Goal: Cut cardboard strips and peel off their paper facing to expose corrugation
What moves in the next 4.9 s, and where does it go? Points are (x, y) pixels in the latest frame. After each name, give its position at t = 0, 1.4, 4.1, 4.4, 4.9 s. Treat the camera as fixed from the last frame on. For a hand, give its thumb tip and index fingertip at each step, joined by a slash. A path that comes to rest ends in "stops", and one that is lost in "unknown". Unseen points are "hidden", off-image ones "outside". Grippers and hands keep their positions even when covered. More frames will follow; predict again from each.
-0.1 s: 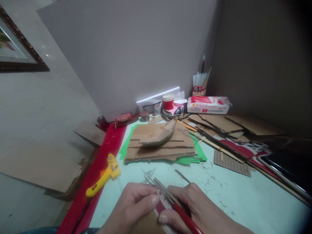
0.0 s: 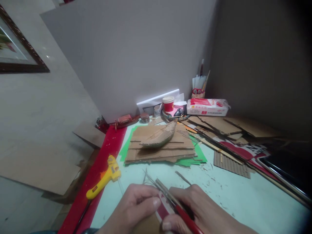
red-handled scissors: (175, 205) (221, 153) (229, 156) stops
cardboard strip with red and white print: (155, 220) (131, 144) (158, 148) (158, 153) (165, 159)
left hand: (163, 197)/(166, 205) (123, 156)/(124, 153) (133, 161)/(136, 157) (136, 164)/(137, 157) (137, 165)/(140, 163)
right hand: (161, 217)/(171, 221) (219, 166)/(216, 156) outside/(221, 212) outside/(171, 202) unknown

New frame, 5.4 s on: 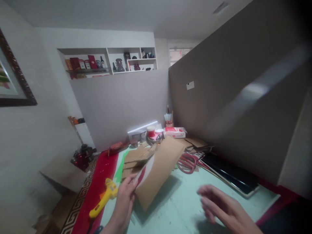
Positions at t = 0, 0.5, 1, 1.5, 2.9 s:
cardboard strip with red and white print: (158, 172) (143, 169) (148, 162) (142, 161) (146, 155)
left hand: (137, 176)/(138, 175) (121, 167)/(120, 167) unknown
right hand: (194, 187)/(192, 184) (162, 148)/(159, 146) (170, 144)/(166, 143) (165, 155)/(160, 156) (159, 178)/(145, 173)

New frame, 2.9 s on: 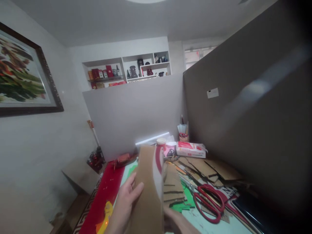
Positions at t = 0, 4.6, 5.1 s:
cardboard strip with red and white print: (149, 192) (157, 190) (174, 196)
right hand: outside/(147, 219) (184, 178)/(182, 173) (197, 183)/(197, 161)

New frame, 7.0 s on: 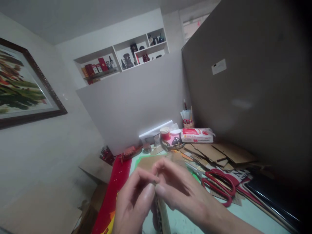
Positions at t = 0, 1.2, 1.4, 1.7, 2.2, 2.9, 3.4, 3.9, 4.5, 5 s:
cardboard strip with red and white print: (160, 209) (159, 227) (152, 217) (149, 203) (151, 191) (151, 184) (152, 178) stops
left hand: (160, 179)/(158, 187) (146, 177)/(147, 181) (140, 173)/(142, 177) (135, 165)/(135, 170) unknown
right hand: (150, 184)/(154, 185) (146, 220)/(150, 192) outside/(142, 185) outside/(139, 175) (160, 214)/(156, 200) (162, 195)/(164, 204) (163, 189)/(166, 195) (163, 192)/(173, 198) (160, 185)/(172, 186) (161, 181)/(174, 191)

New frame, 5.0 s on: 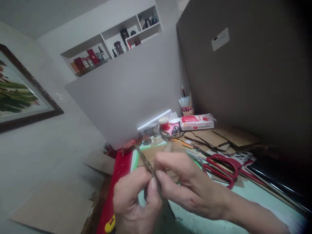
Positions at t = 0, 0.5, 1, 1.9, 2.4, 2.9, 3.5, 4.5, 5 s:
cardboard strip with red and white print: (149, 169) (149, 166) (148, 168) (152, 168) (152, 169) (150, 169) (151, 167) (152, 166) (155, 166)
left hand: (152, 177)/(157, 191) (150, 169)/(149, 194) (145, 174)/(147, 193) (148, 173)/(149, 197) (148, 171)/(150, 196) (147, 171)/(150, 197) (146, 169)/(150, 197) (150, 168)/(149, 191) (149, 164)/(151, 185)
right hand: (158, 173)/(172, 183) (157, 171)/(171, 181) (158, 176)/(171, 188) (157, 176)/(174, 183) (158, 175)/(174, 179) (151, 173)/(171, 180) (157, 169)/(172, 181) (155, 167)/(172, 177) (156, 162)/(173, 173)

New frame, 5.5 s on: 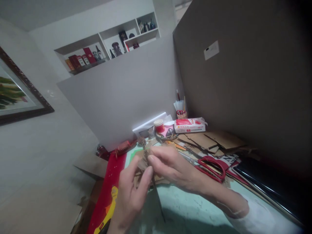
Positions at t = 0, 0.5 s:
left hand: (152, 165)/(151, 174) (145, 165)/(148, 174)
right hand: (148, 156)/(163, 166) (146, 163)/(160, 173)

